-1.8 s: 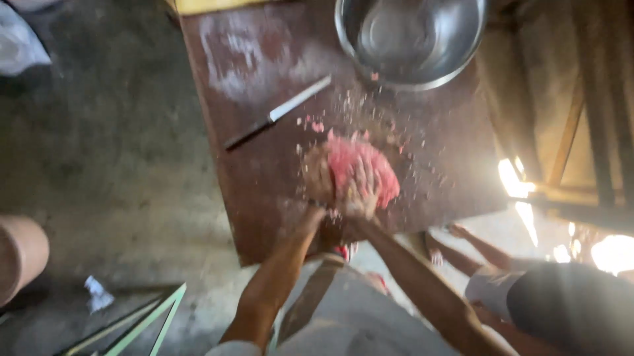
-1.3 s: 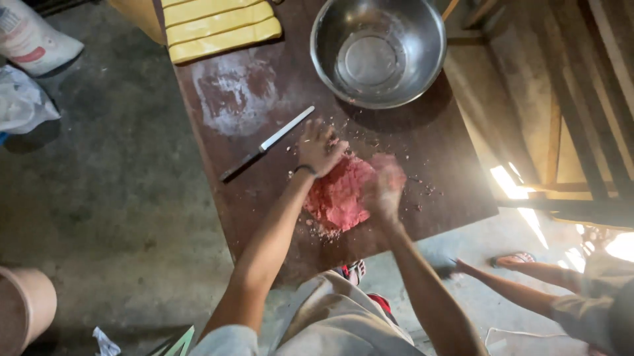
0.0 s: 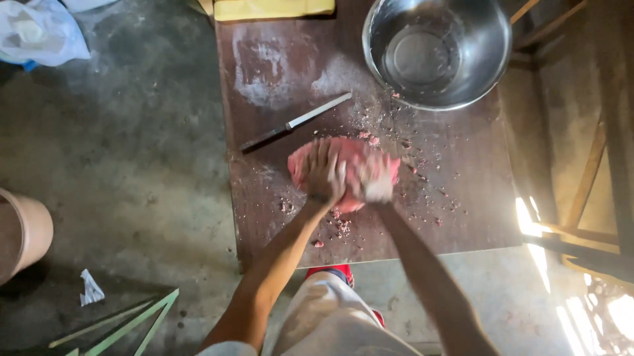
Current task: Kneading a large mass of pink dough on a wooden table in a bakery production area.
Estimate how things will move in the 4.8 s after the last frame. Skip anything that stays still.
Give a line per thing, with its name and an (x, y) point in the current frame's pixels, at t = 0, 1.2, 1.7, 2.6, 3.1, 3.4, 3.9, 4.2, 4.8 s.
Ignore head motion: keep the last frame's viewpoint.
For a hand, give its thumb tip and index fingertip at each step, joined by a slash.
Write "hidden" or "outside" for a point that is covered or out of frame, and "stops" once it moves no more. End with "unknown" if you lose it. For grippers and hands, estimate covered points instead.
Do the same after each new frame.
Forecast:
pink dough mass: (344, 172) (402, 182) (409, 175) (395, 199) (363, 205) (373, 168) (368, 175) (409, 194) (442, 197)
left hand: (344, 159)/(338, 142) (379, 183)/(385, 167) (397, 161)/(402, 143) (390, 171)/(398, 164) (359, 207)/(363, 183) (364, 143)/(362, 130) (315, 160)/(304, 151) (372, 195)/(372, 177) (447, 198)/(447, 179)
right hand: (349, 171)/(353, 154) (386, 212)/(397, 184) (403, 172)/(415, 154) (386, 203)/(394, 186) (358, 205)/(365, 187) (367, 141)/(368, 127) (336, 164)/(339, 152) (401, 209)/(403, 190) (453, 199)/(466, 185)

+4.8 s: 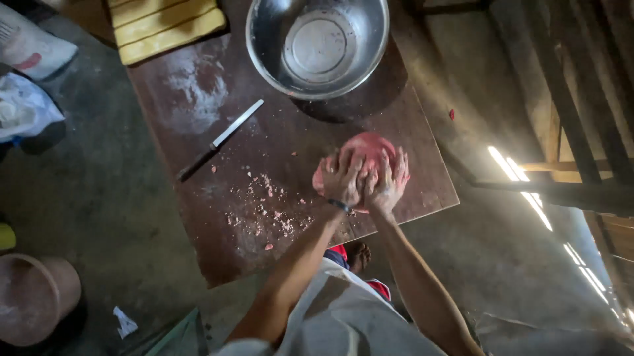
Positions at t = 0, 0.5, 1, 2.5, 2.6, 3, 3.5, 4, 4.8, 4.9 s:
pink dough mass: (363, 170) (365, 161) (359, 171) (304, 171) (305, 184) (304, 168) (314, 122) (294, 171) (254, 179) (252, 172)
left hand: (367, 170)/(363, 152) (363, 154)/(354, 128) (340, 158)/(345, 137) (298, 182)/(297, 164) (302, 192)/(288, 168) (302, 182)/(280, 157) (307, 100)/(294, 96) (306, 167)/(300, 152) (235, 186)/(212, 176) (227, 179)/(213, 171)
right hand: (374, 170)/(382, 152) (372, 107)/(388, 97) (338, 180)/(342, 161) (297, 183)/(292, 166) (308, 193)/(304, 173) (299, 182)/(313, 151) (313, 102)/(328, 93) (356, 187)/(347, 180) (232, 182)/(218, 160) (231, 170)/(217, 150)

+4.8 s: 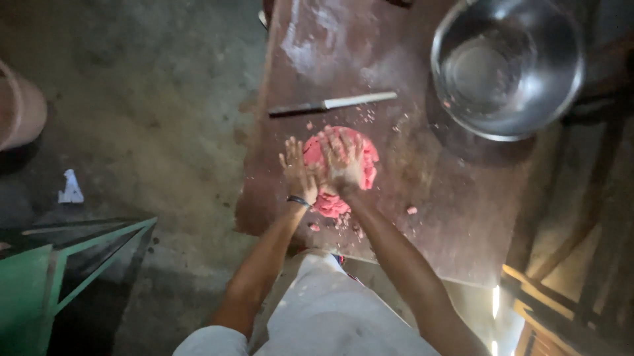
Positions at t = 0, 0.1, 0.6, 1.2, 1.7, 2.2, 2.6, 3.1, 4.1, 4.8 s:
pink dough mass: (339, 167) (341, 159) (341, 162) (334, 165) (341, 217) (344, 178) (340, 176) (359, 136) (357, 123) (355, 200)
black-handled knife: (331, 104) (331, 104) (331, 104) (331, 104) (331, 104) (331, 104) (338, 93) (344, 33) (341, 36) (341, 43)
left hand: (314, 160)/(299, 138) (314, 151)/(301, 133) (318, 132)/(320, 136) (310, 135)/(317, 132) (339, 224)/(344, 205) (347, 178)/(350, 159) (313, 100)/(308, 88) (327, 125)/(332, 106) (360, 67)/(352, 65) (332, 191)/(334, 168)
right hand: (317, 156)/(319, 128) (321, 143)/(321, 118) (335, 132)/(344, 114) (326, 154)/(332, 138) (337, 235)/(351, 218) (342, 189)/(351, 167) (310, 206)/(319, 183) (329, 136)/(334, 112) (339, 127)/(346, 105) (353, 303)/(368, 283)

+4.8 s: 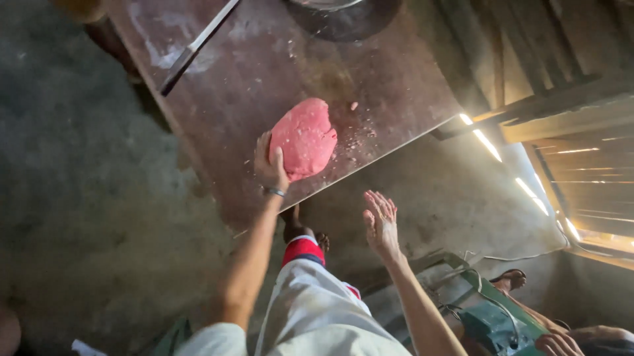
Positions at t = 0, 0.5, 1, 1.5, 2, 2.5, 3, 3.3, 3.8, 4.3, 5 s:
pink dough mass: (303, 138) (323, 142) (359, 128) (364, 78) (360, 67) (344, 100) (334, 91) (331, 95) (335, 101) (339, 98) (326, 94)
left hand: (279, 144)/(269, 128) (303, 145)/(288, 126) (358, 137)/(347, 117) (386, 74)/(380, 55) outside/(373, 1) (358, 98)/(356, 80) (334, 105)/(335, 82) (319, 81)/(314, 64) (287, 84)/(276, 79) (309, 84)/(305, 90) (291, 79)/(293, 90)
right hand: (364, 212)/(364, 191) (375, 188)/(379, 170) (383, 170)/(399, 155) (400, 82)/(410, 71) (353, 63)/(355, 60) (326, 152)/(324, 134) (334, 99)/(336, 76) (322, 76)/(329, 61) (298, 97)/(299, 82) (330, 83)/(334, 109) (333, 40)/(340, 69)

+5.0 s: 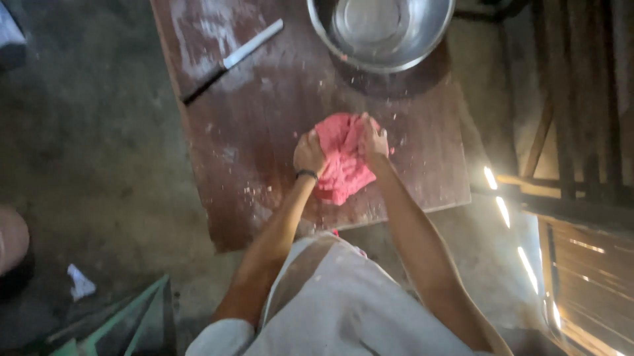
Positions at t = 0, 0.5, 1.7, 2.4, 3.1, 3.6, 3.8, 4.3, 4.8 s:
pink dough mass: (344, 156) (359, 169) (346, 167) (352, 168) (355, 167) (350, 163) stops
left hand: (314, 132)/(315, 138) (317, 149)/(309, 138) (300, 191)/(304, 187) (304, 168)/(305, 163) (333, 135)/(323, 122) (354, 203)/(369, 153) (341, 182)/(363, 158) (368, 163)/(379, 145) (369, 172)/(372, 171)
right hand: (365, 112)/(365, 136) (323, 107)/(323, 135) (365, 159)/(369, 165) (359, 171)/(350, 159) (341, 159)/(358, 136) (363, 156)/(378, 126) (367, 166)/(401, 115) (349, 175)/(364, 142) (346, 194)/(350, 172)

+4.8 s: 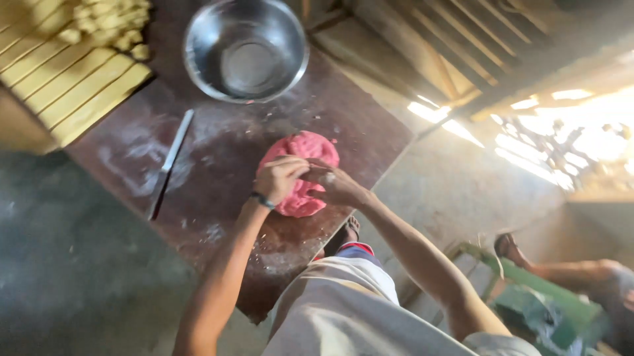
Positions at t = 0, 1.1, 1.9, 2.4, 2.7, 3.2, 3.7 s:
left hand: (306, 168)/(308, 166) (296, 168)/(303, 159) (280, 142)/(286, 146) (267, 149)/(276, 144) (267, 151)/(274, 157) (273, 152)/(288, 149) (290, 123)/(284, 119)
right hand: (305, 196)/(296, 178) (301, 151)/(303, 142) (323, 137)/(275, 141) (279, 163)/(273, 150) (277, 175)/(277, 157) (285, 162)/(282, 147) (341, 127)/(350, 114)

